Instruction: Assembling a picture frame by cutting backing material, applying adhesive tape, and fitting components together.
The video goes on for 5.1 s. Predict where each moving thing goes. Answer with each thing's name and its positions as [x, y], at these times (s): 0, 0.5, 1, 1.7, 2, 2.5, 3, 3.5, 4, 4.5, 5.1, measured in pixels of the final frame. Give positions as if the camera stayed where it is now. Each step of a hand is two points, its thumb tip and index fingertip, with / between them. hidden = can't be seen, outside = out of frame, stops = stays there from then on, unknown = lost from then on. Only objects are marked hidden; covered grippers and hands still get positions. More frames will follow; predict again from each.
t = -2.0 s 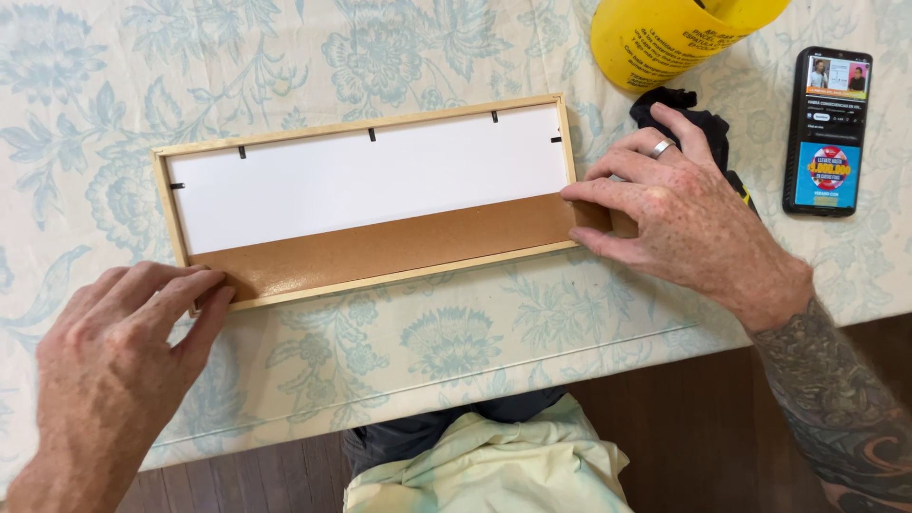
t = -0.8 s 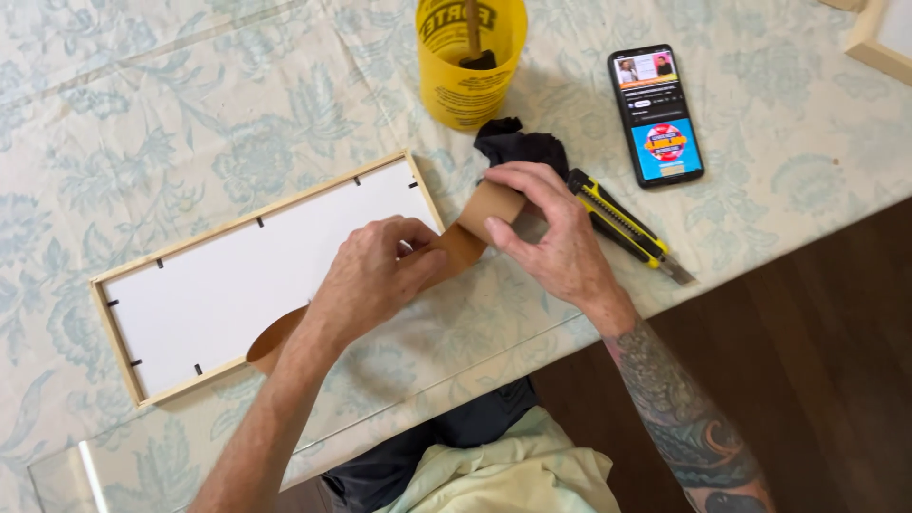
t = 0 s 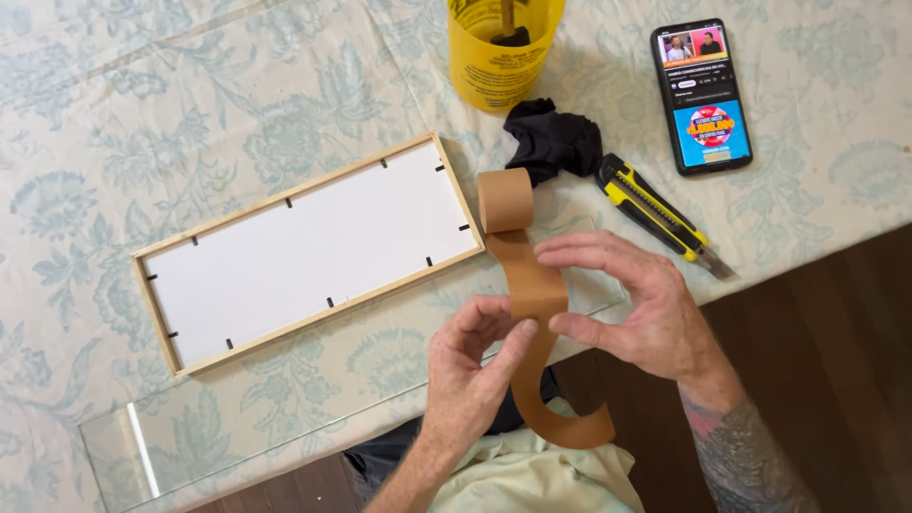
strip of brown paper tape: [530, 385] [533, 376] [527, 370] [532, 337] [532, 337] [541, 339] [537, 337] [532, 337] [536, 329] [544, 319] [542, 315]
left hand: [531, 329]/[526, 314] [526, 273]/[508, 237] [527, 238]/[511, 217] [515, 224]/[496, 214] [517, 226]/[499, 217] [525, 231]/[513, 222] [526, 230]/[516, 224] [521, 226]/[504, 220] [526, 231]/[499, 214] [525, 239]/[498, 223] [515, 242]/[518, 229]
right hand: [545, 315]/[541, 263] [543, 264]/[539, 237] [535, 222]/[531, 213] [541, 227]/[541, 219] [549, 219]/[541, 220] [554, 218]/[544, 217] [555, 222]/[547, 220] [558, 220]/[548, 218] [553, 225]/[546, 206] [583, 231]/[578, 225] [534, 235]/[535, 232]

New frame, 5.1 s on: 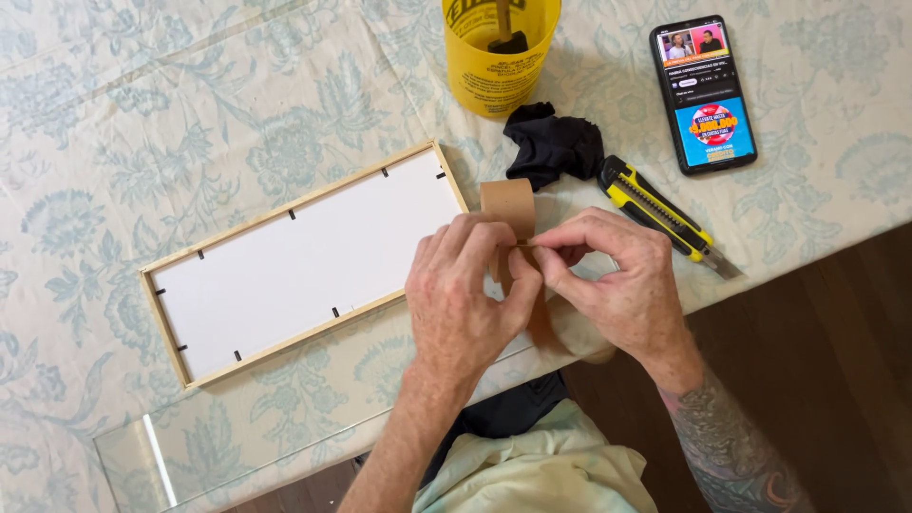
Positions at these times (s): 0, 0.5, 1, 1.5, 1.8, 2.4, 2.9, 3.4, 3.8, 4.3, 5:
strip of brown paper tape: [542, 325] [533, 324] [552, 325] [549, 338] [545, 348] [545, 337] [547, 351] [532, 375] [532, 367] [531, 346] [543, 341]
yellow and black utility knife: [664, 214] [664, 214] [664, 214] [664, 214] [664, 214] [664, 214] [664, 214] [784, 209] [805, 249] [717, 241] [683, 231]
left hand: [513, 252]/[515, 239] [477, 249]/[486, 244] [522, 257]/[527, 259] [515, 260]/[517, 263] [515, 261]/[524, 255] [472, 261]/[475, 249] [512, 270]/[520, 264] [501, 283]/[506, 266] [479, 269]/[489, 258] [490, 267]/[491, 251] [532, 277]/[521, 254]
right hand: [531, 245]/[532, 242] [538, 247]/[539, 245] [536, 243]/[535, 238] [589, 245]/[588, 234] [537, 252]/[534, 247] [541, 255]/[539, 251] [635, 224]/[639, 218] [713, 226]/[745, 178] [713, 248]/[744, 203] [673, 232]/[660, 213] [636, 232]/[628, 209]

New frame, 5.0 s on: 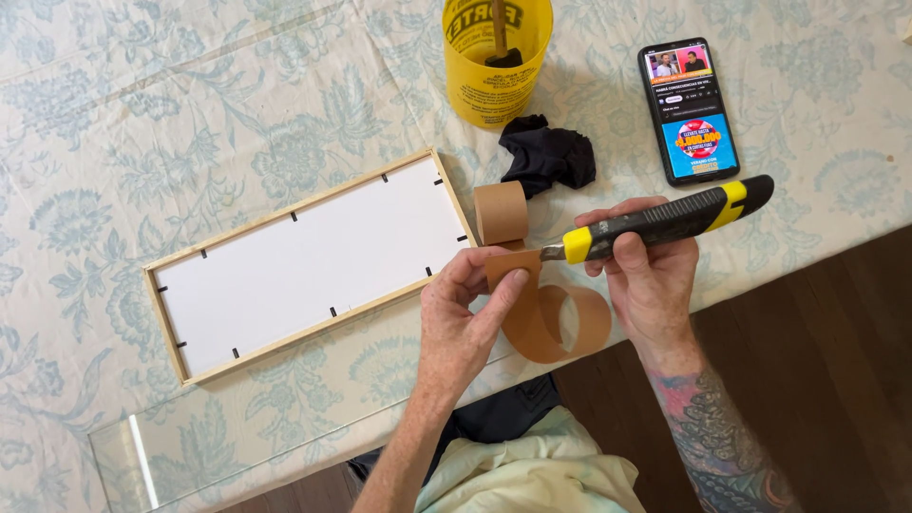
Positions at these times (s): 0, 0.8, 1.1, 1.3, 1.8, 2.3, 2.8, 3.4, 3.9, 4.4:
strip of brown paper tape: [536, 339] [530, 340] [536, 343] [538, 342] [531, 344] [535, 343] [537, 349] [535, 356] [530, 359] [536, 329]
yellow and black utility knife: [661, 222] [659, 213] [663, 217] [661, 219] [657, 216] [658, 217] [752, 193] [665, 220] [703, 205] [632, 211]
left hand: [526, 277]/[516, 254] [529, 272]/[518, 243] [532, 274]/[523, 250] [536, 278]/[527, 255] [535, 280]/[529, 258] [535, 279]/[527, 254] [531, 280]/[536, 261] [536, 285]/[536, 246] [524, 283]/[522, 246] [529, 270]/[521, 248]
right hand: [625, 234]/[618, 214] [628, 229]/[621, 211] [632, 229]/[625, 211] [630, 233]/[623, 215] [621, 231]/[615, 213] [625, 228]/[618, 211] [732, 199]/[723, 177] [658, 242]/[665, 195] [686, 226]/[700, 174] [620, 221]/[636, 187]

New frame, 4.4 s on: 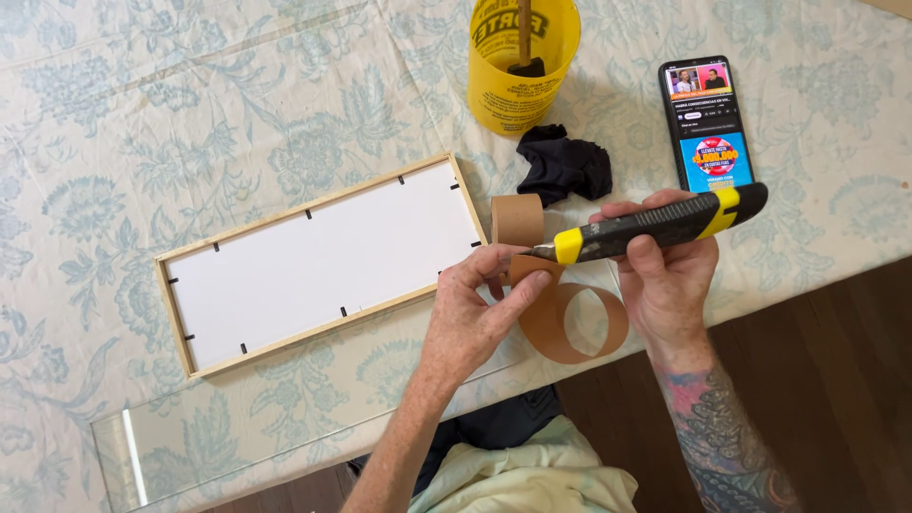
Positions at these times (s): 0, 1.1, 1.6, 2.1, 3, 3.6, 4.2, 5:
roll of brown paper tape: [517, 219] [516, 223] [427, 162] [419, 139] [408, 105] stops
strip of brown paper tape: [550, 339] [495, 410] [461, 394] [412, 422] [441, 376] [455, 321] [389, 324] [443, 387]
yellow and black utility knife: [653, 227] [665, 243] stops
left hand: [545, 280]/[538, 258] [454, 328]/[474, 306] [399, 341]/[422, 311] [249, 380]/[318, 317] [316, 323]/[327, 313] [230, 274]/[229, 273] [192, 465]/[187, 474] [291, 402]/[291, 373]
right hand: [639, 236]/[655, 202] [549, 226]/[517, 200] [463, 138]/[428, 127] [351, 132]/[331, 114] [356, 352]/[360, 334] [455, 461]/[465, 429] [502, 240]/[498, 226] [336, 419]/[346, 401]

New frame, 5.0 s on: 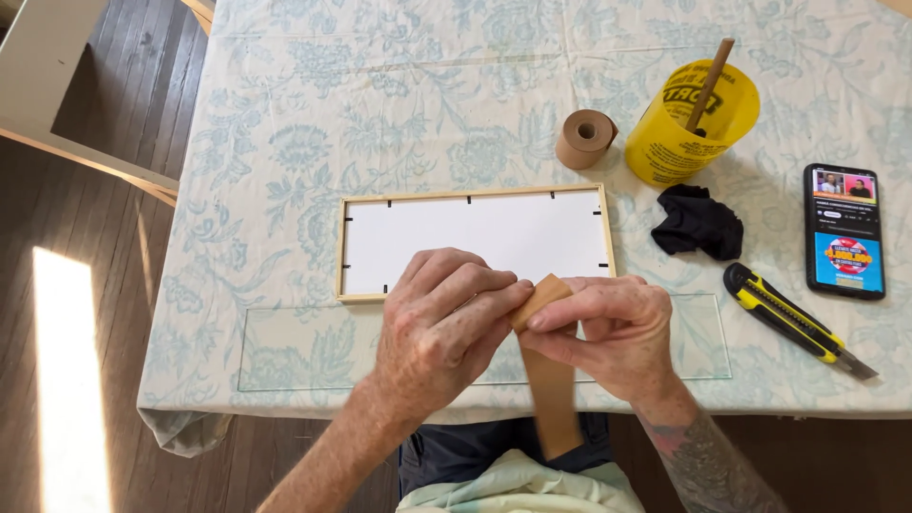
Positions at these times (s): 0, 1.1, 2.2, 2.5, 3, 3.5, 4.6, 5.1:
strip of brown paper tape: [550, 378] [470, 350] [493, 362] [493, 362] [493, 362] [493, 362] [503, 348] [518, 343]
black foam brush with wooden handle: [710, 88] [710, 88] [709, 108] [740, 116] [745, 121] hidden [483, 346] [401, 348]
left hand: [522, 304]/[524, 285] [313, 349]/[326, 331] [709, 168]/[701, 81] [707, 179]/[711, 88] [706, 189]/[712, 89] [647, 208]/[629, 150] [353, 354]/[360, 343] [354, 352]/[357, 349]
right hand: [516, 344]/[534, 330] [547, 345]/[539, 317] [700, 99]/[717, 108] [732, 106]/[760, 99] [744, 110]/[770, 100] unknown

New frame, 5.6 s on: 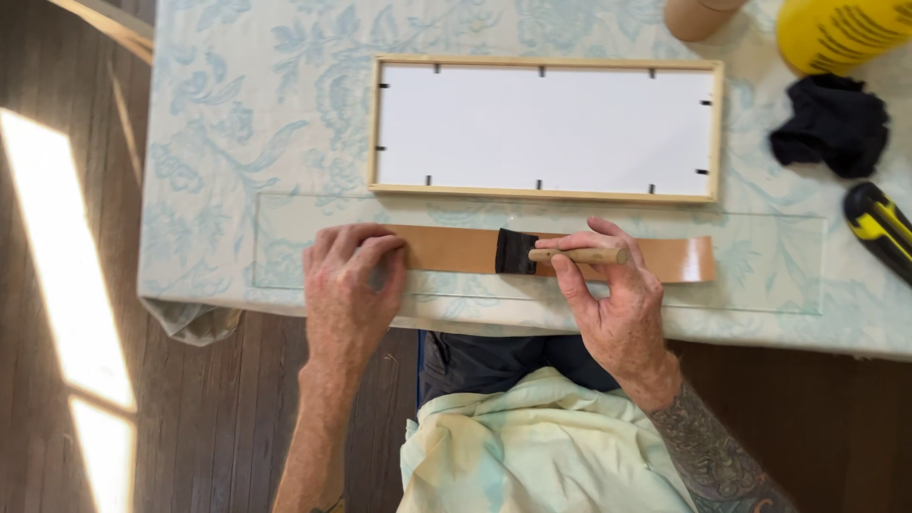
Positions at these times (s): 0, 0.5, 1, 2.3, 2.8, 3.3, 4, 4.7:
strip of brown paper tape: [527, 254] [530, 257] [532, 256] [533, 259] [525, 257] [533, 259] [542, 256] [491, 266]
black foam brush with wooden handle: [557, 255] [691, 264] [854, 274] [888, 300] [608, 251] [744, 276] [771, 213] [330, 253]
left hand: [397, 254]/[401, 246] [399, 253]/[405, 245] [401, 252]/[403, 245] [400, 256]/[397, 236] [398, 256]/[397, 237] [399, 258]/[399, 239] [548, 325]/[534, 283] [596, 321]/[547, 295]
right hand: [556, 256]/[557, 251] [691, 260]/[696, 260] [857, 268]/[852, 265] [889, 290]/[880, 281] [595, 260]/[602, 245] [767, 277]/[747, 264] [761, 205]/[755, 198] [322, 273]/[346, 251]

